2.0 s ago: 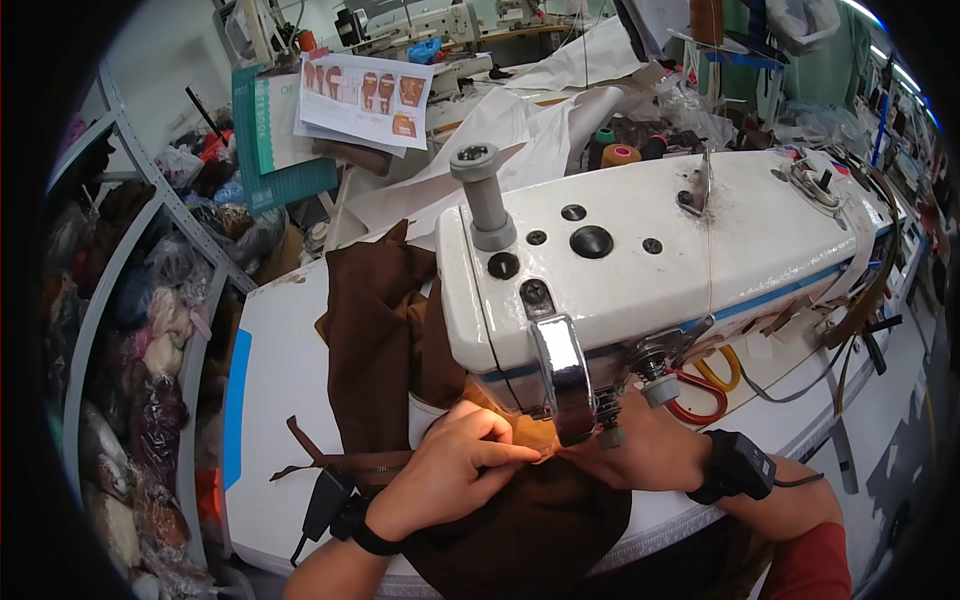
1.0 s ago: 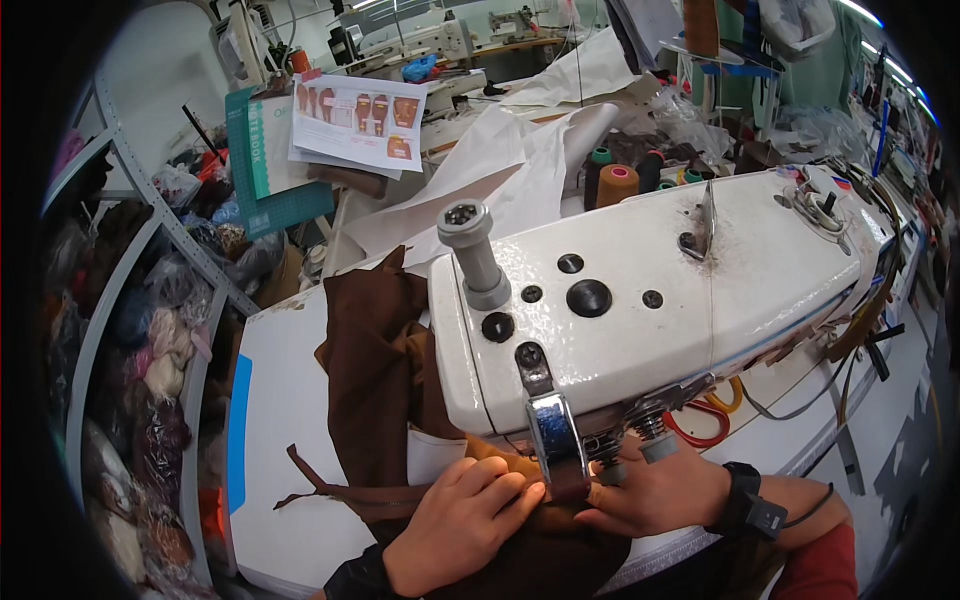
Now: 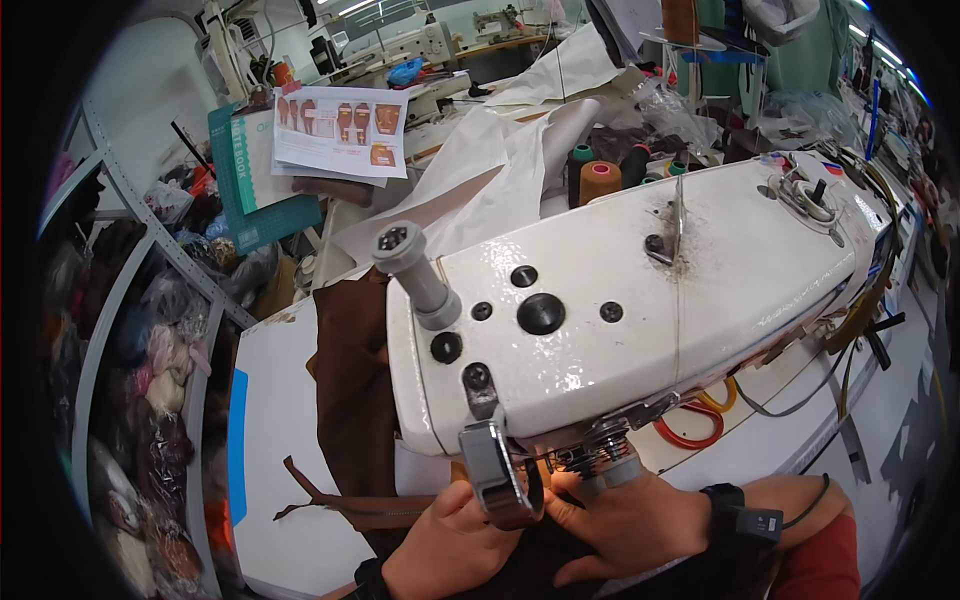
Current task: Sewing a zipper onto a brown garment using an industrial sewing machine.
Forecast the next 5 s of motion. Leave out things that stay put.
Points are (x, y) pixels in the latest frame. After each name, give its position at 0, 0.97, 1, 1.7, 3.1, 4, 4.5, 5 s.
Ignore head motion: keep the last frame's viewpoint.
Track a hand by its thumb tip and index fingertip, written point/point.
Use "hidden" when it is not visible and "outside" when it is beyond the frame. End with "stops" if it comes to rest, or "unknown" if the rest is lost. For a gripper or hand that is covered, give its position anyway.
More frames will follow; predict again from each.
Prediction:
brown garment with zipper: (378, 442) (375, 498) (375, 498) (395, 494) (371, 443) stops
left hand: (504, 531)/(516, 520) (501, 525)/(518, 504) (500, 525)/(519, 505) (504, 523)/(523, 500) (507, 528)/(531, 498) (506, 531)/(536, 495) (504, 533)/(530, 500) (507, 530)/(529, 505)
right hand: (552, 576)/(555, 498) (561, 581)/(561, 508) (561, 582)/(561, 508) (559, 578)/(562, 510) (570, 500)/(566, 486) (582, 524)/(553, 505) stops

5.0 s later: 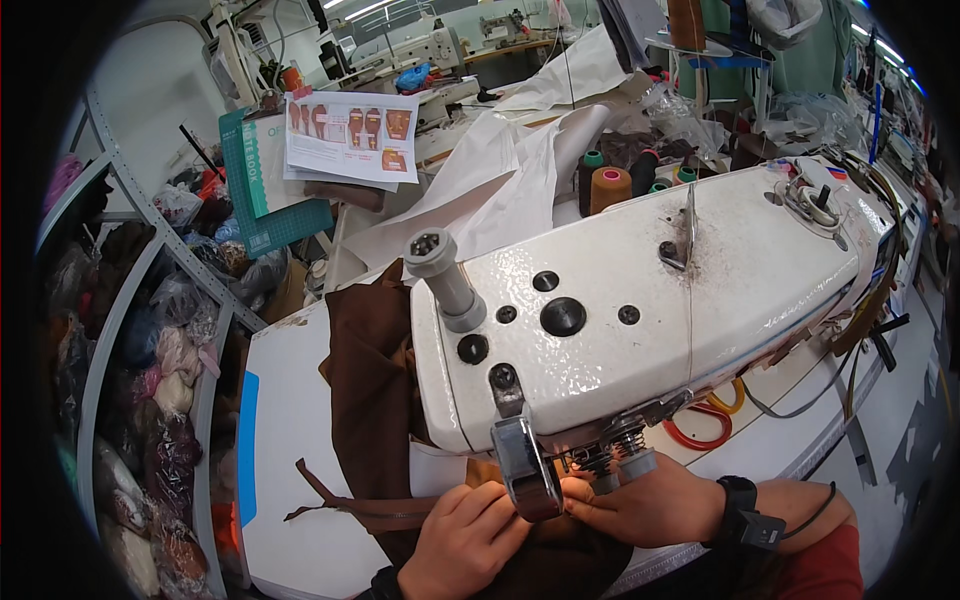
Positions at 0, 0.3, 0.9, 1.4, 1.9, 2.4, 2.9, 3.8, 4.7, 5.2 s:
brown garment with zipper: (390, 442) (391, 442) (394, 442) (399, 433) (395, 420) (399, 412) stops
left hand: (518, 531)/(540, 506) (515, 532)/(537, 505) (521, 541)/(540, 516) (524, 515)/(554, 483) (517, 488)/(526, 476) (510, 488)/(522, 482) (514, 487)/(530, 478) (513, 503)/(538, 494) (515, 487)/(530, 477) (515, 488)/(532, 476)
right hand: (589, 519)/(571, 504) (591, 518)/(573, 503) (589, 516)/(587, 508) (600, 509)/(601, 499) (618, 491)/(606, 489) (615, 480)/(623, 482) (619, 484)/(624, 487) (619, 490)/(620, 488) (619, 493)/(616, 485) (622, 498)/(619, 487)

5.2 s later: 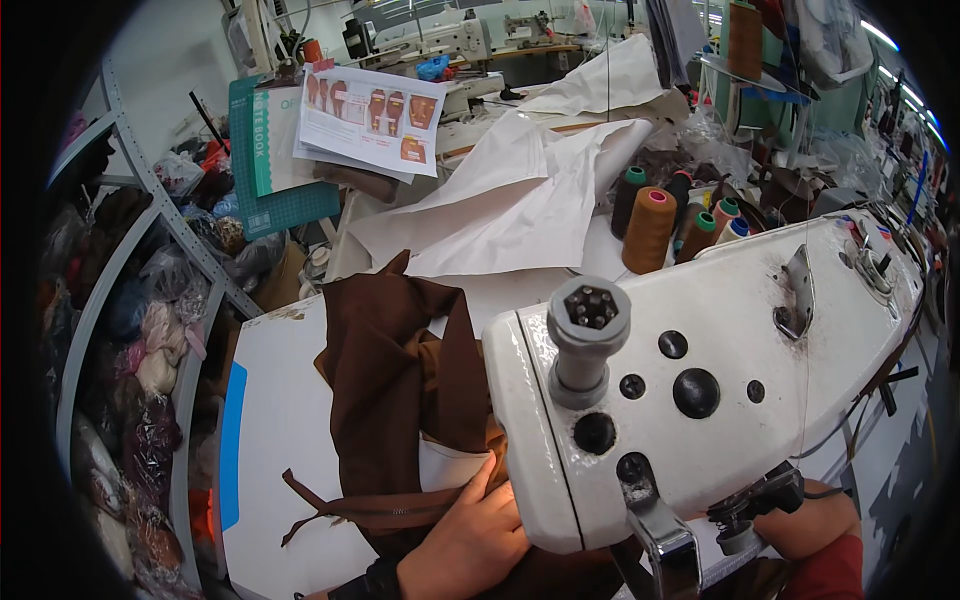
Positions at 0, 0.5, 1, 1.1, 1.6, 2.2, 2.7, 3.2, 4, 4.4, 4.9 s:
left hand: (534, 523)/(553, 511) (528, 530)/(544, 514) (537, 534)/(553, 509) (539, 533)/(558, 503) (539, 533)/(560, 498) (548, 527)/(556, 506) (543, 526)/(549, 503) (557, 530)/(561, 502) (539, 529)/(551, 517) (538, 524)/(557, 506) (546, 527)/(558, 509)
right hand: (631, 529)/(628, 517) (634, 527)/(630, 514) (756, 557)/(774, 505) (787, 542)/(805, 493) (676, 527)/(669, 499) (631, 526)/(616, 510) (631, 525)/(621, 514) (631, 523)/(627, 514) (636, 531)/(645, 518) (636, 521)/(646, 514) (628, 540)/(598, 514)

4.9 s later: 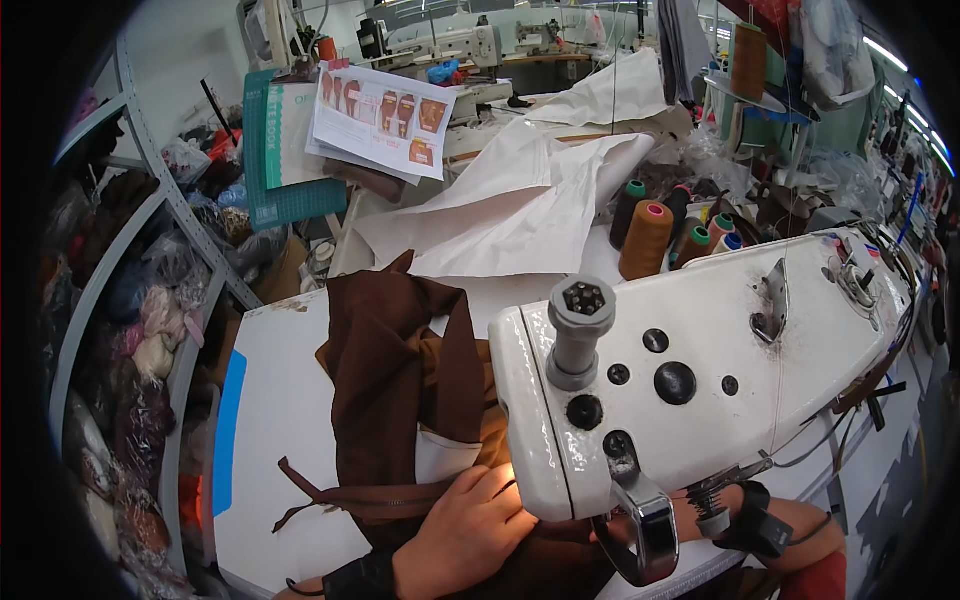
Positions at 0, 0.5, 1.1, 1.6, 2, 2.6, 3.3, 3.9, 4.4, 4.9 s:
right hand: (610, 537)/(581, 511) (946, 264)/(946, 243) (904, 296)/(899, 289) (907, 277)/(898, 271) (902, 290)/(891, 289) (903, 291)/(893, 285) (908, 282)/(897, 279) (905, 292)/(892, 288) (919, 432)/(919, 394) (617, 491)/(578, 499)

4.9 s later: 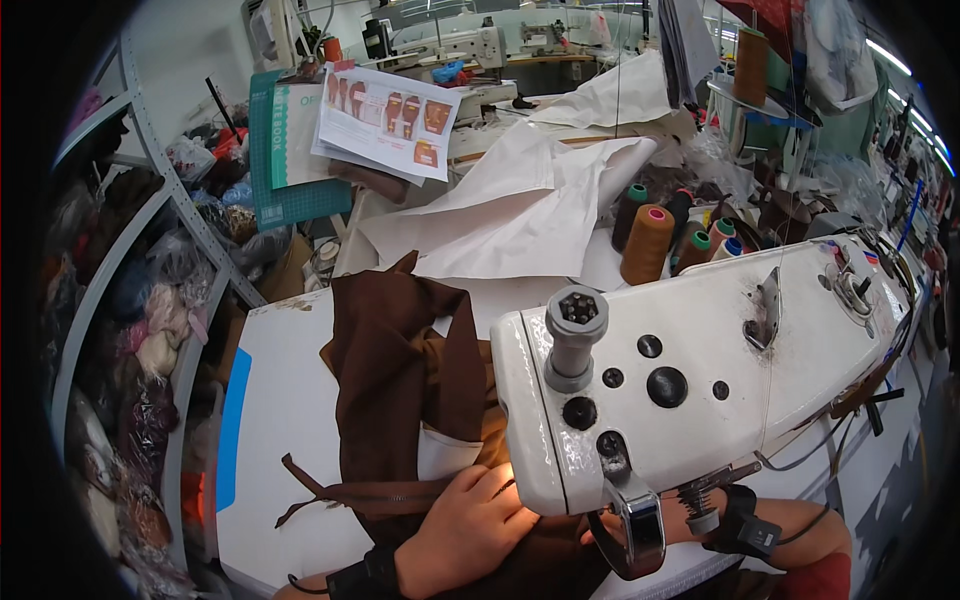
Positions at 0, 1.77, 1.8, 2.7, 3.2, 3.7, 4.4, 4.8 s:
right hand: (617, 491)/(578, 498) (613, 525)/(618, 515) (613, 525)/(619, 516) (607, 525)/(619, 521) stops

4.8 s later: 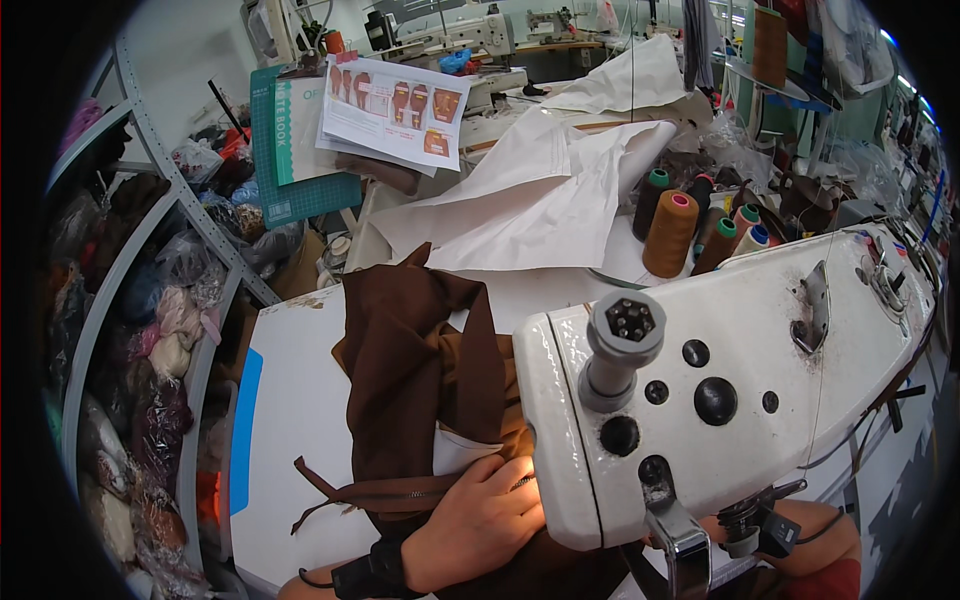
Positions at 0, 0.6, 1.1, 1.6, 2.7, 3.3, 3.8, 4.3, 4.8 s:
brown garment with zipper: (422, 421) (423, 422) (427, 421) (423, 422) (423, 420) (426, 422) (434, 433) (469, 424) (459, 438)
left hand: (535, 519)/(537, 512) (529, 522)/(527, 517) (538, 522)/(541, 515) (533, 524)/(532, 520) (536, 514)/(557, 496) (530, 517)/(555, 494) (522, 527)/(523, 482) (513, 457)/(517, 441) (543, 531)/(548, 485)
right hand: (630, 522)/(649, 521) (633, 526)/(644, 521) (636, 526)/(646, 522) (625, 524)/(633, 524) (621, 529)/(615, 514) (636, 534)/(615, 503) (621, 552)/(642, 511) (567, 595)/(561, 555) (670, 461)/(672, 455)

